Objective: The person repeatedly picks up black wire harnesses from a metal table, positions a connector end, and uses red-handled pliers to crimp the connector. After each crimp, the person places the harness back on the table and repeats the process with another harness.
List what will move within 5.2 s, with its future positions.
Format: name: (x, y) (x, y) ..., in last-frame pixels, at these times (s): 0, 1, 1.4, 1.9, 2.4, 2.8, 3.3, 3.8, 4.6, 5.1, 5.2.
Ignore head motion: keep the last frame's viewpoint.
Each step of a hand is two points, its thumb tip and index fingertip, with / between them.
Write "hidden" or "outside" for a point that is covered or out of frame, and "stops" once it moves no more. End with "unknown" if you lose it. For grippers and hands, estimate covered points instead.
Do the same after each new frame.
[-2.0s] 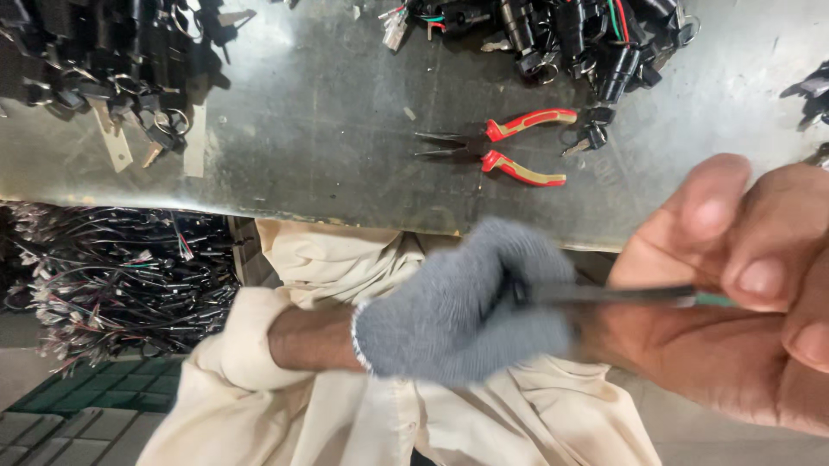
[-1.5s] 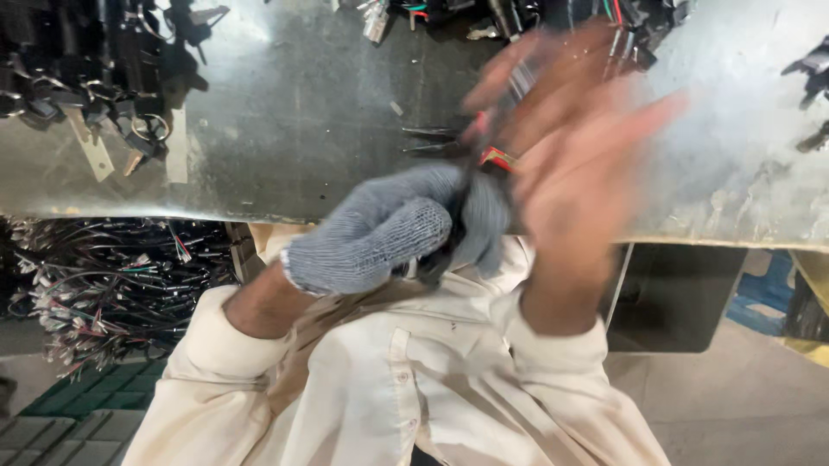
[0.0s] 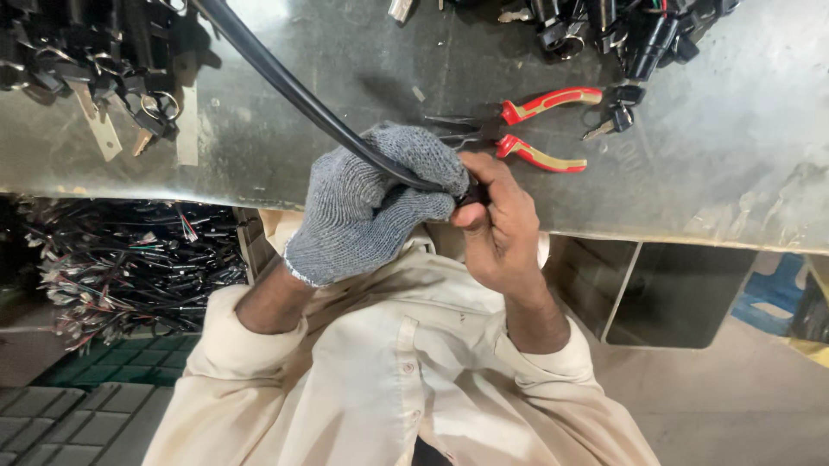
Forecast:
red-handled needle-nose pliers: (505, 131) (505, 131) (505, 131) (508, 132) (504, 184) (507, 185) (500, 203) (510, 210) (507, 211) (516, 118) (516, 118)
black wire harness with key switch: (356, 145) (329, 255) (442, 119) (494, 122) (542, 157) (524, 145) (530, 155) (533, 148) (548, 185) hidden hidden
left hand: (450, 203)/(446, 175) (434, 297)/(454, 254) (454, 191)/(468, 152) (430, 197)/(440, 166) (434, 230)/(448, 199) (469, 247)/(454, 131) (476, 243)/(459, 152) (436, 220)/(459, 167) (477, 245)/(475, 155) (208, 61)/outside (303, 101)/(267, 54)
right hand: (457, 211)/(461, 160) (455, 266)/(439, 216) (461, 209)/(468, 192) (474, 162)/(532, 111) (465, 190)/(486, 166) (454, 186)/(477, 156) (477, 203)/(485, 179) (491, 204)/(516, 193) (443, 202)/(471, 183) (652, 28)/outside unknown

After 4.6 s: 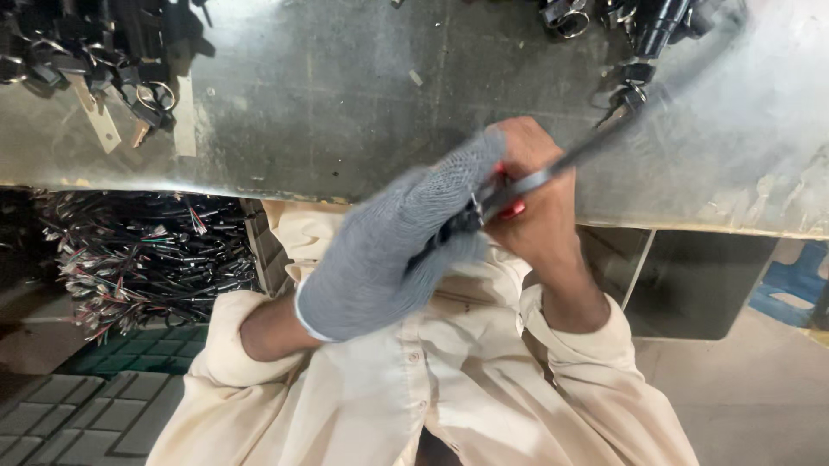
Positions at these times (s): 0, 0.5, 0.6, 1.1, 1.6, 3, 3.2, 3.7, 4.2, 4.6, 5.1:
red-handled needle-nose pliers: (509, 198) (517, 101) stops
black wire harness with key switch: hidden hidden hidden (621, 131) (372, 249) (457, 73) (379, 142) (361, 178) (353, 153) (432, 94) (386, 117)
left hand: (478, 233)/(475, 141) (201, 49)/outside (299, 88)/(259, 40) (542, 215)/(549, 129) (474, 155)/(498, 128) (424, 135)/(448, 97) (439, 148)/(423, 118) (465, 199)/(438, 146) (467, 196)/(459, 156) (450, 170)/(437, 96) (454, 213)/(475, 155)
right hand: (445, 190)/(473, 170) (664, 2)/outside unknown

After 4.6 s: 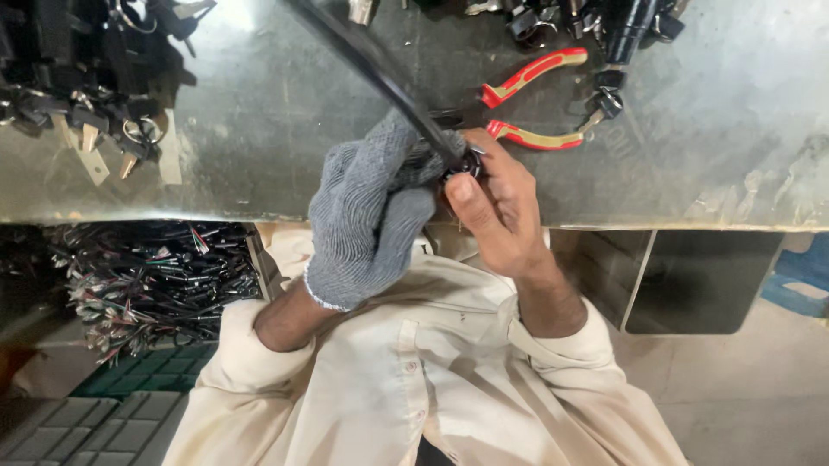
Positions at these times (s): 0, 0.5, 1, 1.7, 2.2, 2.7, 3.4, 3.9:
red-handled needle-nose pliers: (492, 113) (492, 113) (492, 113) (586, 124) (471, 186) (474, 205) (487, 210) (468, 204)
black wire harness with key switch: (408, 110) (365, 134) (432, 100) (509, 132) (513, 158) (492, 154) (508, 144) (483, 135)
left hand: (430, 184)/(410, 113) (437, 226)/(454, 168) (446, 190)/(457, 149) (426, 199)/(451, 169) (410, 220)/(421, 144) (448, 257)/(425, 155) (419, 235)/(436, 171) (416, 224)/(414, 143)
right hand: (464, 184)/(448, 157) (447, 210)/(415, 171) (458, 199)/(457, 148) (551, 143)/(541, 105) (434, 199)/(464, 160) (447, 205)/(454, 178) (466, 196)/(486, 184) (457, 207)/(465, 187)

